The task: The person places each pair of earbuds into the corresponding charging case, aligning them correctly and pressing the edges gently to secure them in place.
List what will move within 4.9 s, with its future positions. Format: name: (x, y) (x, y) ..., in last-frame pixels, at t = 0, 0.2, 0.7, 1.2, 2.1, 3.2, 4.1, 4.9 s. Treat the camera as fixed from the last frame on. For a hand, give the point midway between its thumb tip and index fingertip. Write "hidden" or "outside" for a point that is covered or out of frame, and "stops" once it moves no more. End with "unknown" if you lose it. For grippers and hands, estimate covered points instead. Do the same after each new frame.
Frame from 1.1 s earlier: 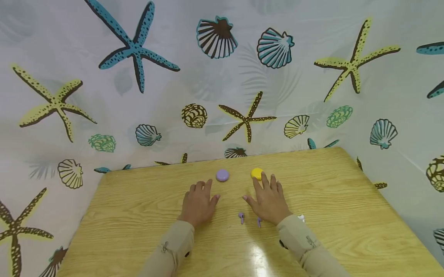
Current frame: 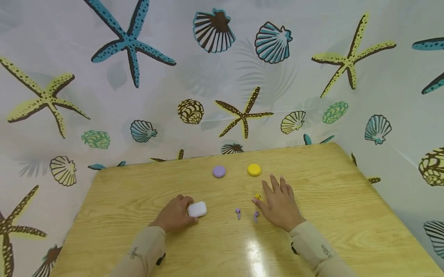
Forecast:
white earbud charging case: (197, 209) (197, 209) (210, 189) (217, 189) (218, 190) (216, 183) (219, 184) (220, 183)
white earbud: hidden hidden hidden hidden hidden (280, 209) (280, 207) (269, 192)
left hand: (199, 207) (199, 208) (209, 188) (217, 187) (217, 191) (213, 186) (216, 186) (217, 186)
right hand: (258, 188) (258, 189) (242, 183) (224, 182) (225, 186) (251, 172) (277, 206) (267, 190)

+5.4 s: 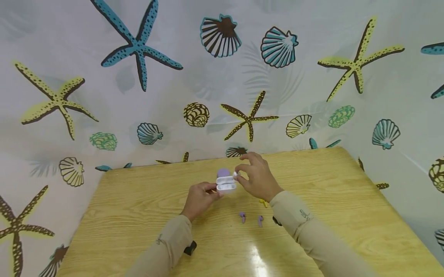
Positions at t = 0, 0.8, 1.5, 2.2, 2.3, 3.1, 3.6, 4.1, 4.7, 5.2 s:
white earbud: (235, 175) (220, 179) (219, 181) (220, 181) (220, 180) (219, 183) (217, 183) (220, 184) stops
white earbud: (302, 218) (302, 218) (302, 218) (302, 218) (302, 218) (302, 218) (302, 218) (301, 217) (288, 200) (248, 176)
right hand: (235, 174) (224, 178) (222, 181) (223, 182) (223, 183) (262, 172) (289, 196) (298, 215) (286, 199) (249, 176)

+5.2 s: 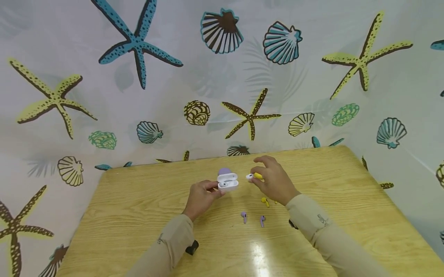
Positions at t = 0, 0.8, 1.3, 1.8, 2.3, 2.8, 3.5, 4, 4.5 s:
white earbud: (250, 177) (233, 178) (233, 180) stops
right hand: (250, 176) (234, 176) (235, 177) (235, 179) (233, 177) (234, 178) stops

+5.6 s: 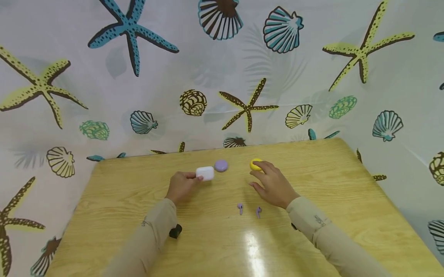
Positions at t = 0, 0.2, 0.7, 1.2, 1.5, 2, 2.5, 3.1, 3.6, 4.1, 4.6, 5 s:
white earbud charging case: (205, 174) (198, 172) (193, 170) (191, 170) stops
left hand: (204, 175) (196, 173) (190, 170) (189, 169) (188, 170) (186, 172) (192, 164) (221, 165) (223, 166) (223, 166) (222, 166) (224, 170)
right hand: (250, 177) (256, 181) (262, 184) (264, 185) (265, 186) (266, 187) (266, 188) (267, 190) (271, 191) (273, 191) (269, 191) (261, 186)

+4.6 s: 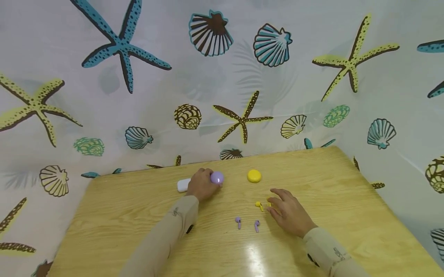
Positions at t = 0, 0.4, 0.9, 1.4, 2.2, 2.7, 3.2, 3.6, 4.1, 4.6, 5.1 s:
round purple charging case: (217, 178) (219, 182) (223, 196) (223, 198) (224, 198) (225, 197) (218, 191) (221, 191) (223, 192) (225, 193) (227, 195)
purple earbud: (257, 225) (257, 225) (257, 225) (257, 225) (257, 225) (257, 225) (257, 225) (257, 225) (257, 223) (254, 207) (236, 190)
left hand: (219, 177) (221, 182) (223, 194) (224, 195) (223, 200) (223, 200) (216, 194) (219, 193) (220, 195) (223, 195) (225, 198)
right hand: (267, 202) (258, 198) (232, 190) (225, 194) (226, 194) (227, 189) (251, 203) (256, 216) (256, 218) (255, 201) (237, 186)

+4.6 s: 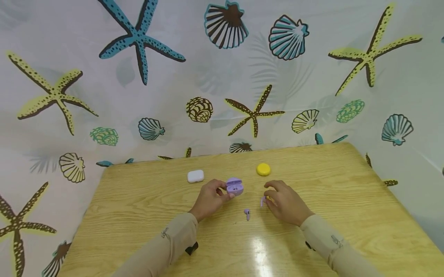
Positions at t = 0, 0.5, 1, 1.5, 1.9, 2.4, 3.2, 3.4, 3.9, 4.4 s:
purple earbud: (263, 201) (246, 184) (240, 186) stops
right hand: (264, 195) (247, 180) (242, 183) stops

